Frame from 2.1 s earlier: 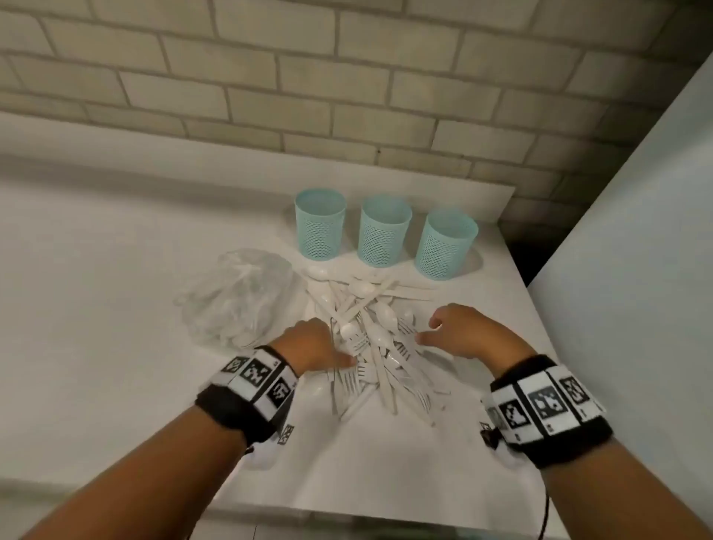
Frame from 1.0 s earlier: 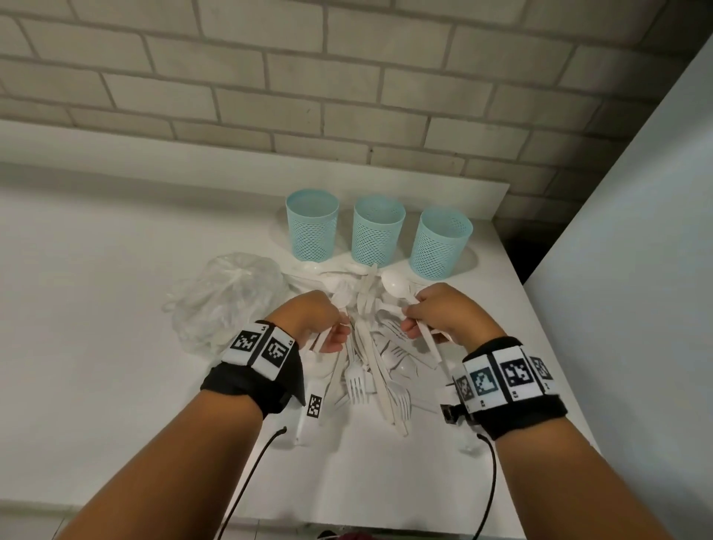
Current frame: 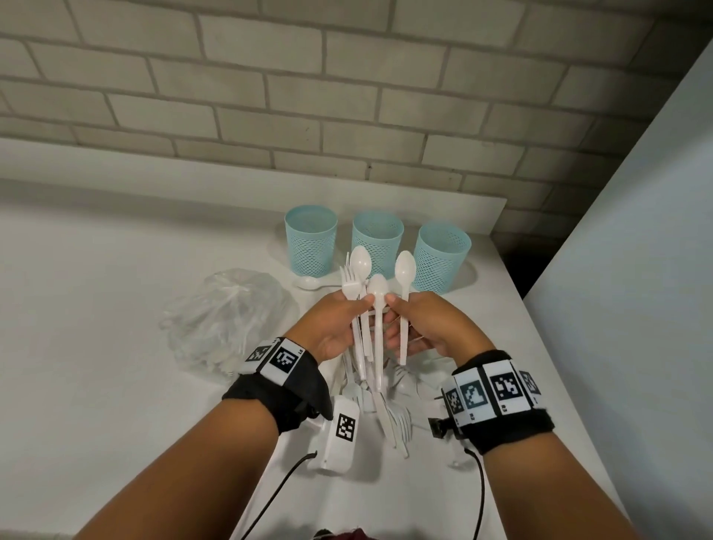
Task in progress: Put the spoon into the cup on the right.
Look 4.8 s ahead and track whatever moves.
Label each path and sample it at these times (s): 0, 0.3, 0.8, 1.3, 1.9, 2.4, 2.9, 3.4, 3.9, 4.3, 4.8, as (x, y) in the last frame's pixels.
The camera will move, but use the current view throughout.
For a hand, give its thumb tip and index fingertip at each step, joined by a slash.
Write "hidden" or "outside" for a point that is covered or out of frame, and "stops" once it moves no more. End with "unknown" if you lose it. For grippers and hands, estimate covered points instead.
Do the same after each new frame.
white plastic spoon: (404, 303) (395, 294) (395, 293) (389, 274) (398, 268) (396, 264) (490, 173) (457, 224) (454, 232) hidden hidden
white plastic spoon: (379, 328) (371, 325) (362, 315) (356, 305) (369, 300) (370, 291) (471, 192) (445, 228) (463, 243) hidden hidden
white plastic spoon: (364, 298) (360, 296) (359, 282) (360, 275) (370, 266) (363, 268) (370, 269) (368, 266) (377, 268) (471, 221) (456, 238)
pair of white plastic forks: (354, 312) (351, 314) (352, 306) (344, 298) (352, 291) (347, 286) (351, 274) (350, 269) (361, 273) stops
left hand: (373, 298)/(388, 298) (370, 291)/(379, 291) (366, 298)/(374, 281) (361, 281)/(371, 282) (373, 271)/(384, 271) (364, 272)/(380, 274) (366, 262)/(370, 269) (368, 266)/(376, 259) (375, 262)/(387, 259) (373, 259)/(384, 257) (339, 227)/(395, 259)
right hand: (386, 294)/(383, 321) (385, 290)/(386, 301) (388, 285)/(379, 284) (364, 276)/(367, 257) (382, 259)/(375, 265) (386, 259)/(377, 266) (475, 174)/(466, 176) (455, 203)/(469, 195) (382, 218)/(378, 220) (501, 192)/(495, 200) (374, 211)/(369, 215)

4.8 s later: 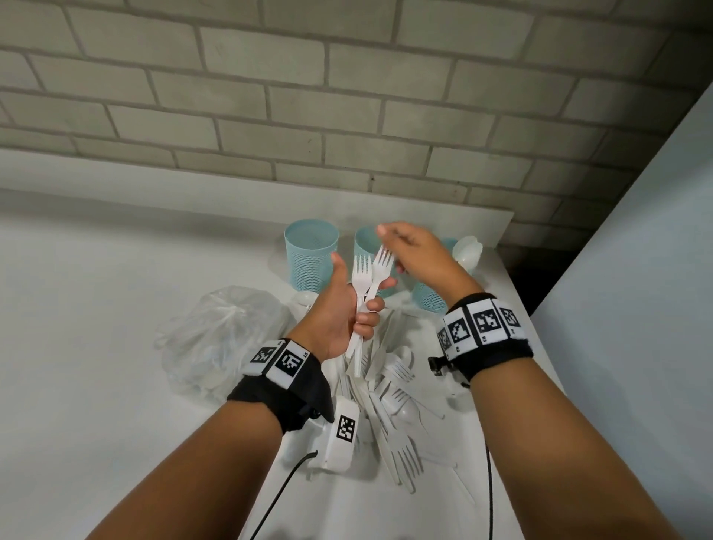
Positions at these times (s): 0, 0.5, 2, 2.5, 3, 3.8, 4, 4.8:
pair of white plastic forks: (362, 301) (364, 289) (375, 243) stops
bunch of white plastic forks: hidden hidden hidden hidden (357, 355) (371, 298) (365, 297) (353, 317)
white plastic spoon: hidden hidden hidden hidden hidden (373, 275) (368, 274) (359, 294)
pile of white plastic cutlery: (381, 399) (381, 399) (381, 399) (370, 393) (371, 399) (373, 425) stops
left hand: (339, 247)/(397, 281) (380, 283)/(375, 293) (336, 333)/(304, 313) (343, 333)/(338, 335) (356, 332)/(352, 332) (372, 282)/(372, 259) (372, 277)/(383, 267) (359, 280)/(374, 289)
right hand: (376, 230)/(370, 233) (349, 253)/(370, 284) (365, 314)/(384, 301) (369, 324)/(388, 334) (358, 336)/(370, 342) (372, 273)/(373, 268) (370, 266)/(370, 259) (395, 259)/(395, 253)

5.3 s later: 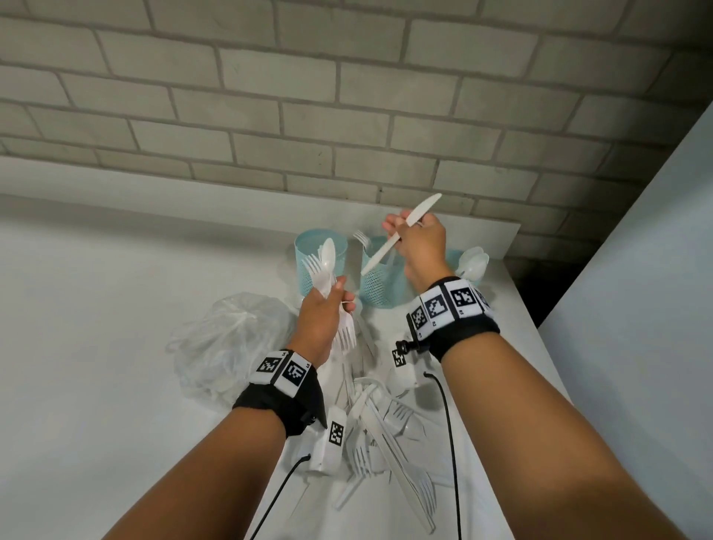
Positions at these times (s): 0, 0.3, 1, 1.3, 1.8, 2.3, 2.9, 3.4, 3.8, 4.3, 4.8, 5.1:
white plastic knife: (400, 234) (355, 214) (345, 246) stops
bunch of white plastic forks: (340, 310) (321, 309) (336, 310) (345, 315) (362, 296) (384, 300) (377, 298) (384, 303) (385, 293) (417, 274) (372, 269) (392, 261)
white plastic spoon: (329, 282) (306, 281) (319, 285) (321, 295) (307, 302) (340, 307) (340, 314) (342, 313) (345, 307) (343, 309) (348, 304) (360, 300)
left hand: (343, 278)/(348, 280) (323, 281)/(326, 272) (336, 287)/(342, 279) (339, 293)/(344, 280) (327, 291)/(329, 283) (363, 318)/(367, 300) (357, 311)/(363, 302) (357, 306)/(368, 301) (357, 304)/(364, 297) (350, 310)/(359, 307) (359, 300)/(356, 315) (359, 290)/(369, 302)
right hand: (398, 225)/(395, 217) (343, 209)/(347, 201) (339, 264)/(356, 277) (342, 330)/(351, 329) (384, 289)/(387, 287) (392, 271)/(402, 264) (387, 269)/(382, 267) (391, 268)/(392, 261) (388, 272)/(381, 272) (409, 251)/(413, 249) (350, 281)/(362, 280) (381, 251)/(383, 258)

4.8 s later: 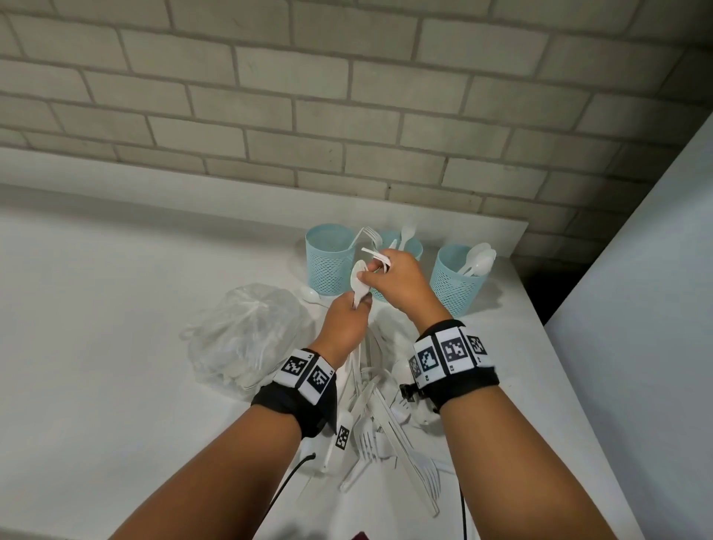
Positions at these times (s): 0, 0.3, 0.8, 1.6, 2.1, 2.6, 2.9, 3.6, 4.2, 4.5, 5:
bunch of white plastic forks: (381, 262) (401, 255) (384, 259) (420, 208) (408, 232) hidden hidden hidden (389, 245) stops
white plastic knife: (377, 273) (378, 272) (330, 249) (328, 239) (329, 242) (363, 259) (368, 256) (351, 239) stops
white plastic spoon: (358, 295) (369, 292) (339, 278) (327, 273) (328, 274) (347, 276) (339, 287) (322, 291) (354, 299) (418, 254) (479, 249)
left hand: (368, 292)/(366, 306) (368, 282)/(377, 294) (341, 272)/(348, 280) (325, 266)/(345, 270) (326, 269)/(344, 271) (345, 268)/(366, 283) (337, 279)/(354, 291) (319, 283)/(338, 294) (349, 296)/(368, 299) (364, 306)/(380, 311) (338, 309)/(326, 299)
right hand: (360, 273)/(371, 272) (391, 244)/(392, 251) (383, 230)/(381, 233) (437, 154)/(431, 179) (409, 183)/(412, 192) (361, 216)/(356, 204) (378, 216)/(376, 218) (361, 214)/(361, 210) (337, 269)/(340, 267) (436, 213)/(437, 219) (499, 215)/(499, 219)

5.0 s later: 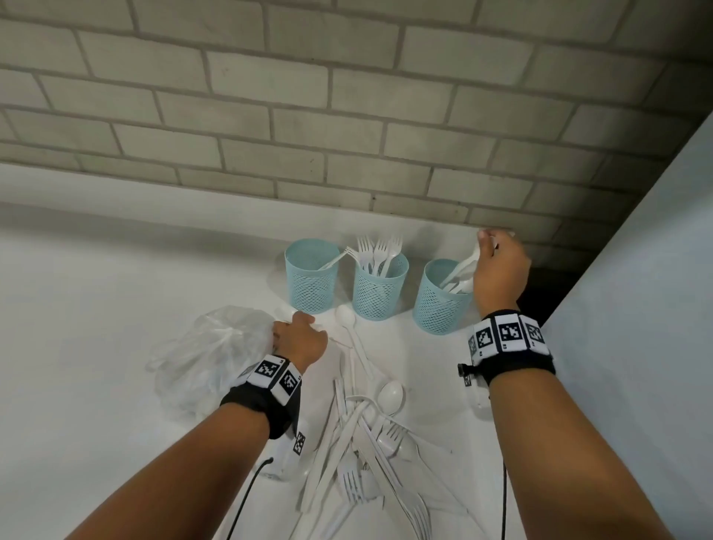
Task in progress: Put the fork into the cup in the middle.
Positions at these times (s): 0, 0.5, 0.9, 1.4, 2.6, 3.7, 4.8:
white plastic spoon: hidden hidden hidden hidden (395, 367) (381, 336) (410, 282)
bunch of white plastic cutlery: hidden hidden hidden (379, 461) (380, 420) (387, 411) (375, 346)
pile of white plastic cutlery: (365, 436) (365, 436) (365, 436) (364, 453) (379, 434) (377, 422) (377, 422)
left hand: (321, 330)/(308, 319) (321, 325)/(299, 321) (307, 331)/(301, 328) (335, 386)/(327, 345) (383, 451)/(350, 380) (369, 379)/(367, 380) (367, 352)/(383, 362)
right hand: (486, 231)/(486, 234) (371, 308)/(380, 319) (358, 349)/(364, 345) (401, 375)/(405, 364) (450, 404)/(440, 373) (374, 381)/(376, 372) (398, 284)/(389, 292)

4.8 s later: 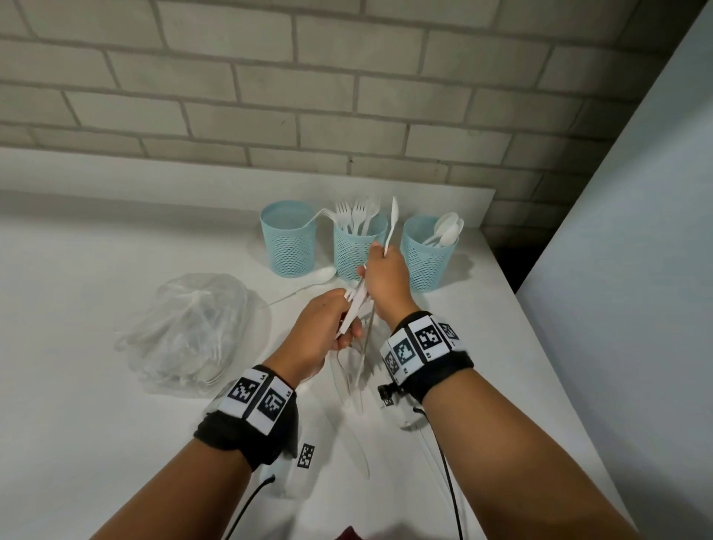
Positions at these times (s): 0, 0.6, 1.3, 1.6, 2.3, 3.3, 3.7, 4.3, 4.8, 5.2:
white plastic spoon: (389, 238) (389, 238) (402, 210) (373, 224) (354, 239) (390, 233) (459, 192) (448, 226) stops
bunch of white plastic cutlery: (356, 305) (355, 302) (371, 291) (350, 300) (344, 302) (356, 268) (362, 263) (355, 262) (342, 262) (295, 255)
white plastic knife: hidden hidden hidden hidden hidden hidden (369, 275) (363, 276) (365, 264) (354, 177)
left hand: (346, 306)/(363, 314) (342, 288)/(361, 304) (352, 308)/(368, 306) (327, 273)/(351, 287) (362, 287)/(364, 294) (377, 255)/(378, 258) (377, 253)/(386, 240) (368, 244)/(377, 240) (354, 253)/(369, 254) (307, 245)/(311, 237)
right hand: (376, 240)/(368, 250) (383, 234)/(380, 245) (385, 214)/(387, 224) (354, 229)/(342, 248) (349, 246)/(336, 257) (395, 197)/(394, 192) (487, 152)/(485, 153) (374, 197)/(388, 213) (371, 222)/(377, 235) (383, 141)/(386, 147)

